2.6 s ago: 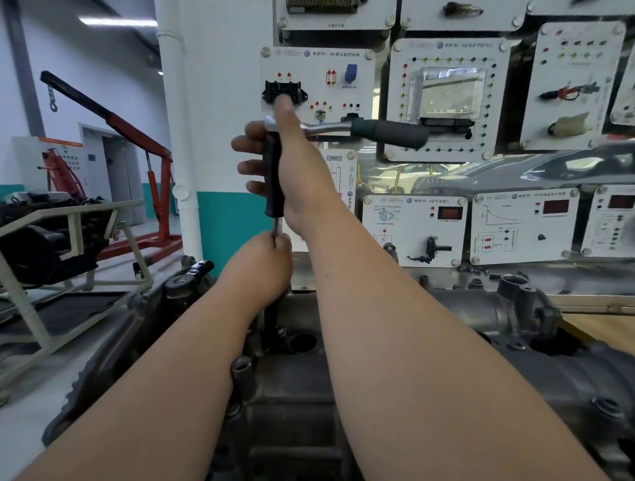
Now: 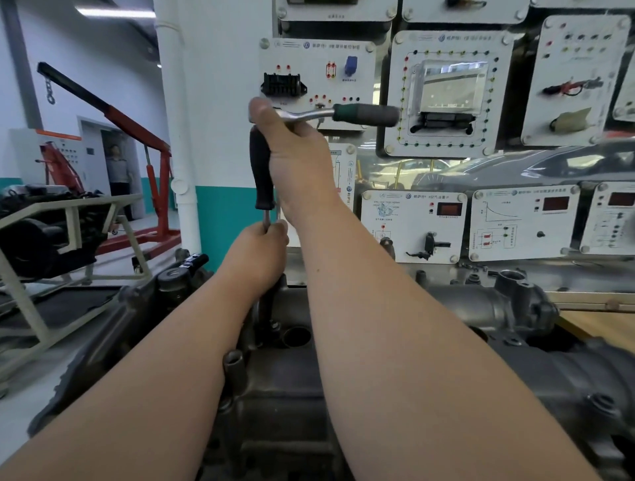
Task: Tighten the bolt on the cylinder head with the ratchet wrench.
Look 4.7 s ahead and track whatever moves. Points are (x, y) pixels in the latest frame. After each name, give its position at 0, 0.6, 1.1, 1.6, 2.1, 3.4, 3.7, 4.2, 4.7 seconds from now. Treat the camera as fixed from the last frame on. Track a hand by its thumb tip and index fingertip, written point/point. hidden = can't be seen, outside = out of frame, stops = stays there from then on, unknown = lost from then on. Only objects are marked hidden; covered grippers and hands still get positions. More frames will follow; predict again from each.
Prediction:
ratchet wrench with green and black grip: (329, 113) (326, 106) (313, 114) (317, 110) (310, 117) (320, 109) (325, 105) (308, 107) (305, 114)
black-handled socket driver extension: (264, 193) (259, 198) (263, 193) (256, 193) (253, 201) (259, 194) (260, 198) (256, 196) (263, 195)
right hand: (253, 108)/(255, 132) (244, 115)/(253, 138) (258, 109)/(246, 131) (241, 109)/(238, 135) (236, 112)/(253, 123) (241, 110)/(246, 138) (243, 115)/(253, 138) (242, 112)/(240, 137) (253, 106)/(236, 134)

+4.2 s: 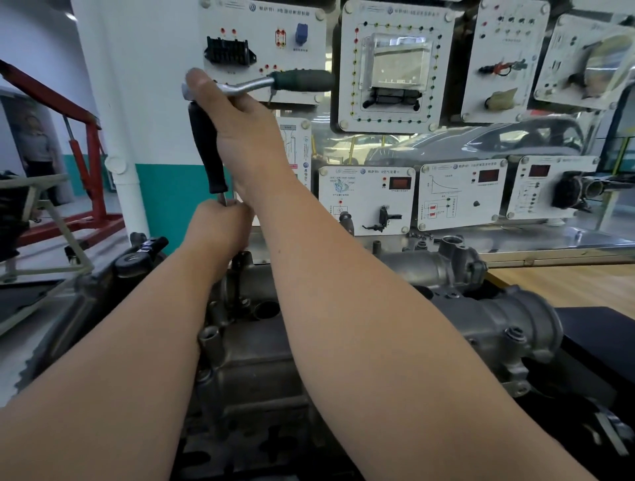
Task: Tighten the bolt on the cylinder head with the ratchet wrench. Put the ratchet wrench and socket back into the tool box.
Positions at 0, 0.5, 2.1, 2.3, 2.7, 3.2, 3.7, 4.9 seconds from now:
ratchet wrench with green and black grip: (264, 82) (262, 90) (284, 81) (284, 80) (284, 81) (390, 75) outside hidden
black-handled socket driver extension: (215, 175) (223, 174) (218, 182) (218, 184) (218, 185) (268, 127) (525, 337) outside
right hand: (193, 85)/(193, 112) (206, 79)/(188, 110) (182, 82)/(209, 119) (183, 81)/(208, 114) (201, 79)/(193, 101) (315, 25)/(288, 48) outside unknown

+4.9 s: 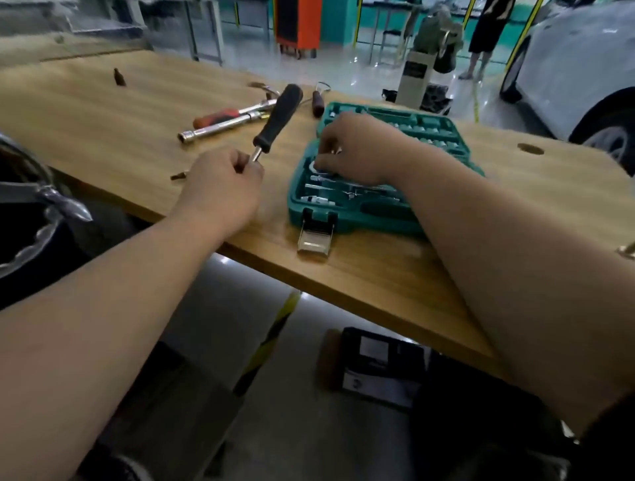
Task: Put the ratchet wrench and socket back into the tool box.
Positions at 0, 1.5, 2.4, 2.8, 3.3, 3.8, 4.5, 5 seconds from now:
ratchet wrench with green and black grip: (332, 177) (365, 181) stops
black-handled socket driver extension: (268, 134) (424, 100) (368, 166) (367, 171) stops
small bit socket: hidden hidden hidden hidden (316, 140) (345, 122) hidden hidden
small bit socket: (180, 176) (180, 176) (180, 176) (180, 176) (180, 176) (180, 176) (209, 167) (230, 160)
left hand: (261, 155)/(266, 169) (247, 173)/(240, 210) (353, 164)/(336, 154) (358, 161)/(341, 163) (317, 138)/(347, 124) (285, 135)/(290, 128) (192, 163)/(182, 146) (227, 155)/(226, 161)
right hand: (313, 158)/(323, 159) (445, 83)/(440, 97) (377, 157)/(363, 157) (380, 161)/(368, 167) (322, 144)/(313, 142) (345, 107)/(357, 119) (335, 117)/(348, 124) (336, 120)/(347, 130)

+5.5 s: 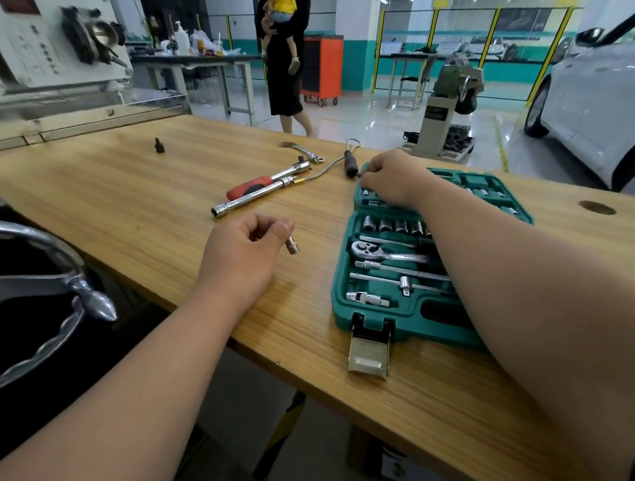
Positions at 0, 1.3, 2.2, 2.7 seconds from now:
left hand: (291, 215)/(298, 221) (293, 221)/(296, 238) (385, 174)/(380, 178) (377, 189)/(367, 186)
right hand: (364, 177)/(368, 187) (452, 186)/(455, 193) (440, 193)/(488, 190) (450, 181)/(479, 181)

